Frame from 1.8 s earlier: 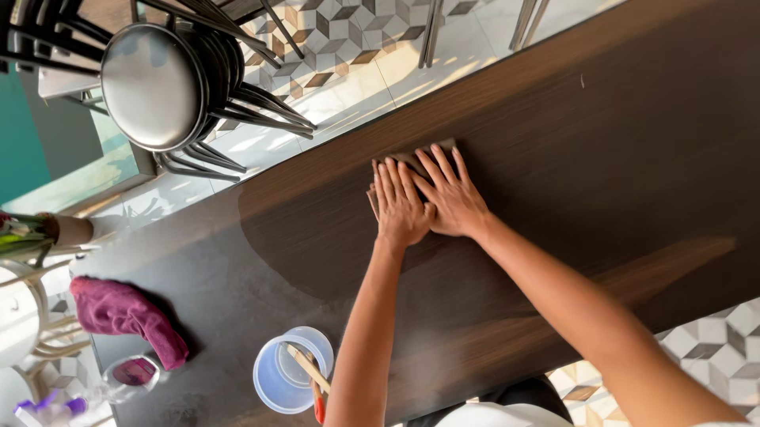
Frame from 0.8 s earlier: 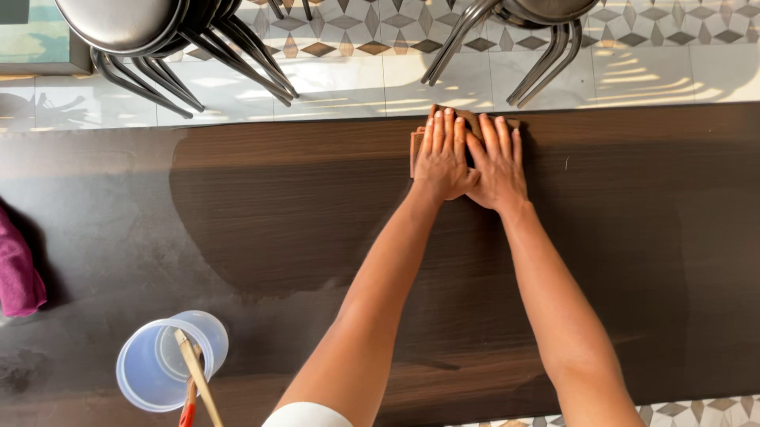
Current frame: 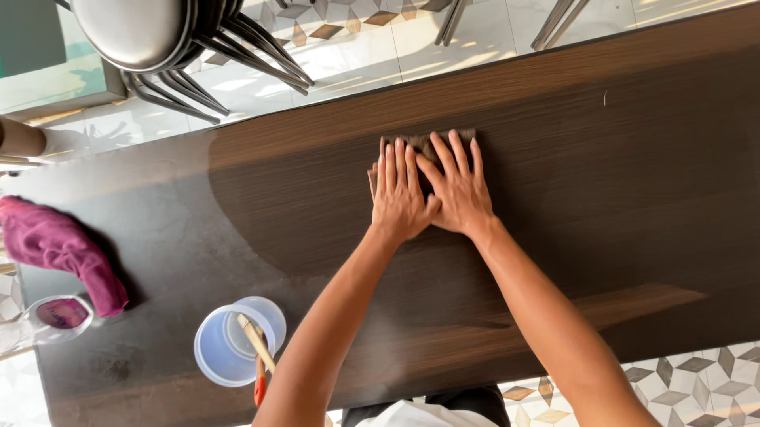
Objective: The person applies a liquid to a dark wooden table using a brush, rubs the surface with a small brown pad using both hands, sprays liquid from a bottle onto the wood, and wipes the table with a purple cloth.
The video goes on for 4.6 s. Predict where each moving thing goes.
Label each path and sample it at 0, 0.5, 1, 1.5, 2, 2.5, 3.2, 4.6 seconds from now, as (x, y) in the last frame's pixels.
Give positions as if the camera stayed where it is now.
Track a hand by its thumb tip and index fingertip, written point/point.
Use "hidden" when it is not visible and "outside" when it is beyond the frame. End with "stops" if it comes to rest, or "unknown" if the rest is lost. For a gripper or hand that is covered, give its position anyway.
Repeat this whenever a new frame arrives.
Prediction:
folded brown cloth pad: (425, 172) (512, 97) (448, 216) (379, 133) (428, 188) (304, 186) (354, 183) (266, 174)
left hand: (433, 194)/(406, 151) (513, 121)/(496, 68) (443, 238)/(434, 191) (387, 157)/(359, 108) (429, 215)/(415, 167) (309, 212)/(283, 166) (359, 212)/(341, 163) (274, 198)/(245, 159)
right hand: (417, 203)/(418, 152) (506, 128)/(510, 77) (433, 248)/(446, 195) (376, 172)/(373, 111) (421, 226)/(427, 169) (303, 222)/(288, 167) (354, 218)/(348, 167) (275, 206)/(252, 157)

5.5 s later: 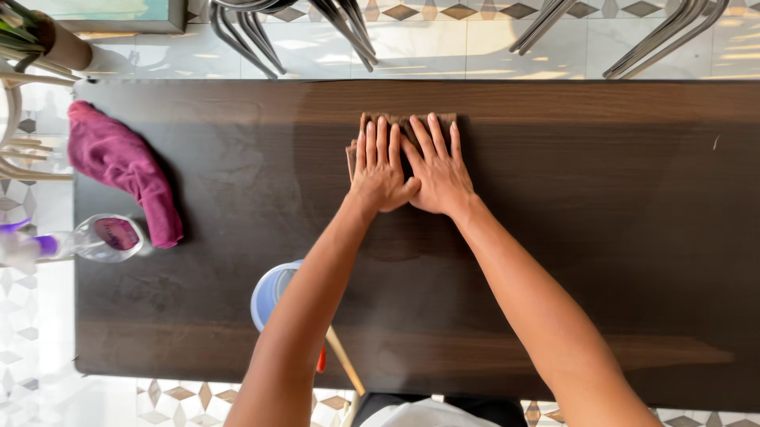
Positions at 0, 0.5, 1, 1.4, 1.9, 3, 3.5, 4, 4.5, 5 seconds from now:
folded brown cloth pad: (405, 152) (473, 171) (460, 167) (569, 97) (574, 188) (649, 83) (545, 221) (466, 154) (534, 136) (454, 227)
left hand: (415, 177)/(390, 126) (479, 196)/(466, 143) (468, 193)/(441, 145) (565, 121)/(560, 64) (571, 210)/(573, 159) (652, 114)/(642, 46) (541, 240)/(541, 195) (467, 177)/(450, 129) (534, 161)/(533, 107) (445, 250)/(446, 203)
right hand: (406, 187)/(402, 130) (469, 208)/(475, 150) (464, 198)/(457, 146) (557, 133)/(571, 73) (551, 220)/(581, 165) (627, 129)/(650, 56) (529, 249)/(546, 196) (461, 190)/(459, 131) (529, 172)/(541, 116) (430, 263)/(455, 207)

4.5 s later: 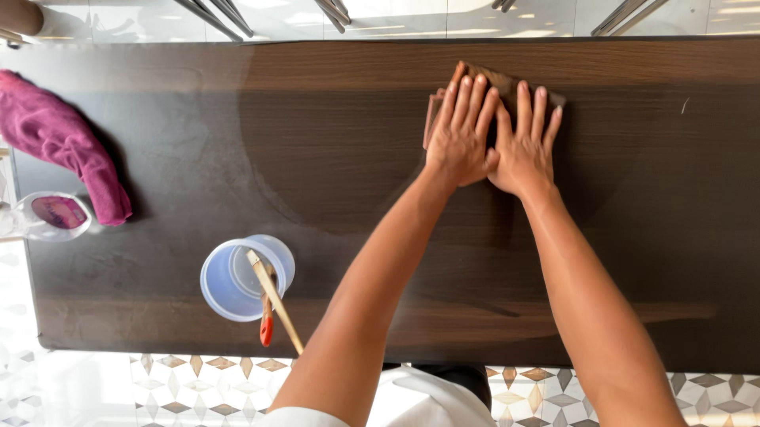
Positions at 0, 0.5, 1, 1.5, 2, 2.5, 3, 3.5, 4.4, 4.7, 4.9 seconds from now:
folded brown cloth pad: (494, 119) (412, 213) (328, 153) (437, 213) (463, 105) (342, 85) (364, 191) (468, 136) (417, 216) (472, 183) (492, 119)
left hand: (492, 145)/(491, 87) (400, 236)/(403, 188) (325, 181)/(311, 131) (431, 242)/(432, 188) (456, 133)/(467, 77) (344, 112)/(316, 67) (370, 218)/(349, 173) (465, 164)/(459, 112) (416, 245)/(408, 192) (468, 212)/(467, 159) (491, 147)/(490, 94)
right hand: (491, 156)/(502, 97) (389, 248)/(414, 192) (329, 190)/(320, 134) (421, 244)/(439, 190) (444, 145)/(478, 86) (348, 124)/(325, 59) (370, 217)/(355, 171) (463, 175)/(474, 110) (408, 250)/(417, 192) (464, 218)/(477, 159) (489, 159)/(500, 91)

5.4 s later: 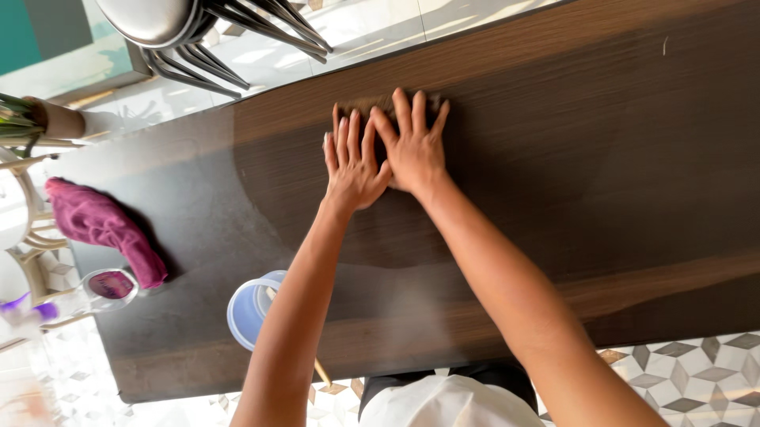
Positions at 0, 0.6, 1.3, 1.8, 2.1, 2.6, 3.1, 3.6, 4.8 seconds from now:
folded brown cloth pad: (386, 138) (492, 205) (441, 98) (464, 217) (513, 159) (511, 37) (440, 209) (510, 166) (471, 218)
left hand: (391, 160)/(369, 119) (500, 236)/(489, 182) (438, 124)/(425, 80) (466, 245)/(457, 194) (514, 186)/(506, 134) (504, 65)/(500, 9) (446, 236)/(432, 191) (514, 195)/(503, 143) (466, 242)/(464, 200)
right hand: (390, 177)/(377, 109) (495, 246)/(497, 182) (436, 140)/(438, 69) (454, 252)/(467, 192) (507, 199)/(516, 130) (503, 81)/(518, 1) (443, 237)/(438, 182) (510, 203)/(510, 133) (458, 253)/(473, 189)

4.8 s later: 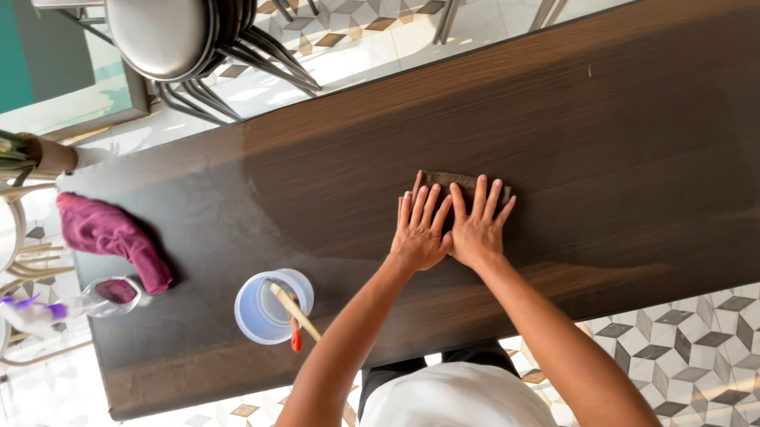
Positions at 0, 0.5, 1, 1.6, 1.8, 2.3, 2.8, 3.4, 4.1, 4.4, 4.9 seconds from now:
folded brown cloth pad: (456, 210) (403, 152) (307, 128) (359, 209) (404, 217) (424, 144) (423, 137) (459, 212) (476, 98) (489, 112) (428, 211)
left hand: (452, 230)/(449, 194) (393, 179)/(400, 140) (310, 149)/(293, 117) (373, 230)/(352, 197) (410, 242)/(397, 202) (424, 164)/(418, 126) (421, 159)/(411, 121) (463, 240)/(452, 198) (477, 117)/(469, 78) (488, 136)/(483, 95) (429, 228)/(415, 197)
right hand: (446, 242)/(456, 184) (391, 188)/(415, 131) (319, 149)/(295, 103) (364, 239)/(349, 186) (402, 244)/(400, 193) (424, 174)/(425, 119) (428, 167)/(419, 111) (463, 242)/(457, 188) (479, 131)/(474, 74) (482, 146)/(490, 91) (437, 236)/(420, 188)

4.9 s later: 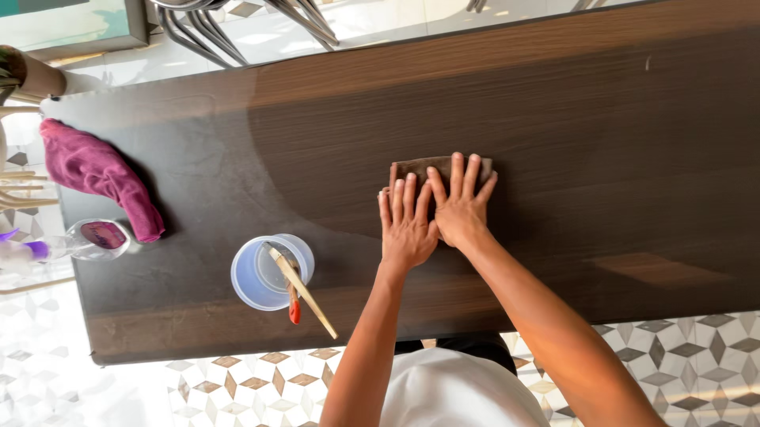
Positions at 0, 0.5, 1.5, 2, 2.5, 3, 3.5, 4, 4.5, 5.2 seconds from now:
folded brown cloth pad: (439, 197) (441, 92) (449, 197) (333, 101) (308, 133) (404, 203) (511, 94) (363, 107) (440, 204) (498, 36)
left hand: (440, 216)/(428, 180) (449, 116)/(426, 75) (445, 221)/(437, 183) (328, 126)/(321, 86) (324, 158)/(293, 126) (416, 234)/(397, 192) (510, 119)/(509, 77) (367, 131)/(346, 94) (443, 236)/(430, 191) (482, 65)/(477, 15)
right hand: (445, 225)/(433, 170) (458, 117)/(431, 65) (449, 222)/(443, 167) (333, 134)/(327, 70) (318, 167)/(287, 106) (400, 239)/(404, 180) (485, 138)/(525, 65) (364, 133)/(345, 70) (441, 240)/(436, 183) (481, 74)/(490, 2)

